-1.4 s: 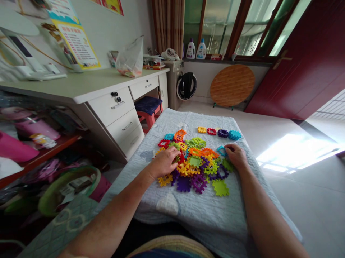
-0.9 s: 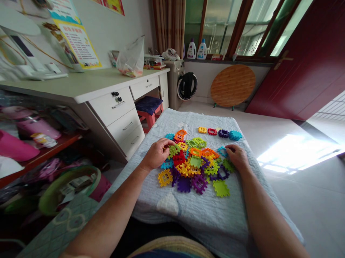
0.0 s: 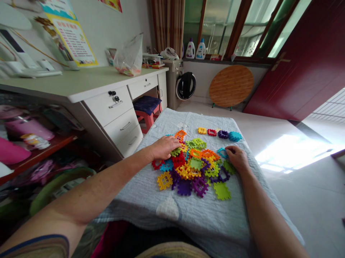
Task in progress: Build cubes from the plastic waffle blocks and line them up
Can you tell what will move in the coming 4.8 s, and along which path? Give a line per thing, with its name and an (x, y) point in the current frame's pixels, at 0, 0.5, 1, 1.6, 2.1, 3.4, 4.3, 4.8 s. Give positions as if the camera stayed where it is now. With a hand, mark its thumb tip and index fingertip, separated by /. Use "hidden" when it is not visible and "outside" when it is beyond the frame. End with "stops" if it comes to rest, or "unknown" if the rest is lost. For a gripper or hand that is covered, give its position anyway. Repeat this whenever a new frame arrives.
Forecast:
small green waffle block stack: (176, 151) (175, 152) (178, 144) (194, 128) stops
small orange waffle block stack: (180, 135) (180, 135) (180, 135) (180, 135) (180, 135) (183, 134) (183, 155) (182, 156)
left hand: (170, 154)/(181, 149) (172, 160)/(181, 151) (175, 149)/(183, 142) (190, 133)/(194, 128) (190, 133)/(193, 129) (184, 138)/(182, 134) (174, 152)/(187, 151) (185, 145)/(186, 143)

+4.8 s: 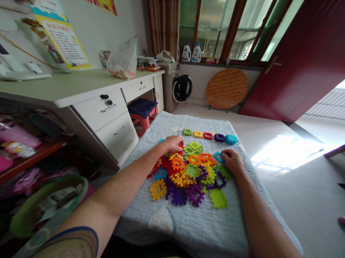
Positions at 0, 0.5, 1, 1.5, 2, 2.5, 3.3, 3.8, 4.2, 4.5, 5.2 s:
small orange waffle block stack: (177, 162) (176, 160) (176, 165) (176, 165) (178, 165) (178, 166) (180, 130) stops
left hand: (180, 150)/(181, 148) (180, 166)/(180, 160) (180, 157)/(182, 153) (178, 160)/(180, 151) (176, 174)/(177, 164) (174, 173)/(178, 163) (176, 136)/(180, 131) (175, 135)/(178, 133) stops

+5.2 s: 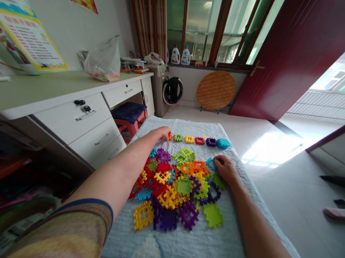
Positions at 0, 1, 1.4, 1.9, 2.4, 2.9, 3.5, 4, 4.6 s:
small purple waffle block stack: (163, 156) (163, 156) (163, 156) (163, 156) (163, 156) (163, 156) (162, 149) (167, 150) (169, 160)
left hand: (166, 142)/(169, 140) (148, 154)/(148, 148) (146, 154)/(146, 152) (145, 154)/(146, 154) (146, 154)/(147, 156) (155, 153)/(159, 148) (158, 152)/(162, 141) (166, 155)/(171, 144) (171, 166)/(167, 161)

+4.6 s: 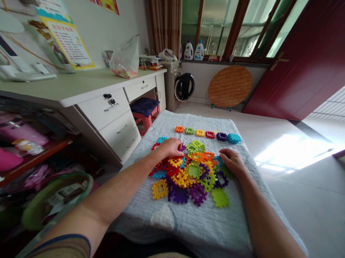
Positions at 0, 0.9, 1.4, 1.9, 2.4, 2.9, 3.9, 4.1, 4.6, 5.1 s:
small purple waffle block stack: (182, 148) (177, 148) (175, 145) (178, 141) (179, 142) (171, 127) stops
left hand: (183, 154)/(179, 150) (176, 152)/(179, 151) (175, 155)/(176, 145) (181, 148)/(176, 140) (179, 147)/(177, 143) (170, 132)/(172, 126) (169, 132)/(174, 121) (166, 133)/(169, 119) (166, 148)/(168, 139) (166, 149)/(168, 143)

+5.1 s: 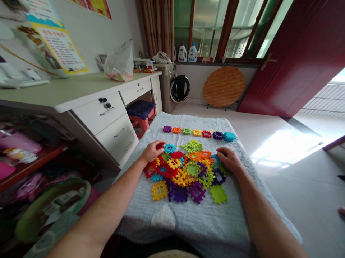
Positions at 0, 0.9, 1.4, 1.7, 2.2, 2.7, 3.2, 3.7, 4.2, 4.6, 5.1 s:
light blue waffle block: (215, 159) (215, 159) (215, 159) (215, 159) (213, 161) (210, 163) (209, 163) (209, 160) (212, 166) stops
right hand: (218, 154)/(216, 152) (217, 154)/(216, 152) (218, 153)/(217, 153) (218, 153)/(217, 152) (218, 157)/(210, 154) (215, 158)/(212, 153) (210, 163)/(207, 158) (210, 159)/(213, 161) (210, 157)/(206, 151) (212, 153)/(208, 152) (214, 154)/(213, 153)

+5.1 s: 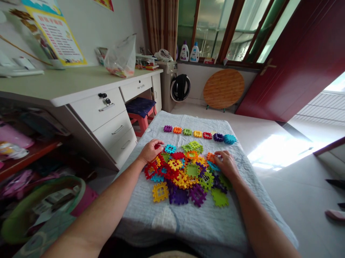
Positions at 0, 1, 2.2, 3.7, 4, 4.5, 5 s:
orange window waffle block bunch: (211, 158) (196, 150) (212, 153) (213, 157) (213, 157) (200, 152) (192, 154)
left hand: (163, 148)/(164, 145) (162, 148)/(164, 145) (163, 148)/(164, 145) (163, 148)/(164, 145) (163, 148)/(164, 145) (173, 149)/(174, 141) (189, 159)/(193, 149)
right hand: (215, 156)/(214, 155) (198, 150)/(195, 150) (212, 159)/(211, 151) (215, 164)/(211, 156) (214, 164)/(214, 156) (199, 157)/(198, 146) (190, 159)/(188, 149)

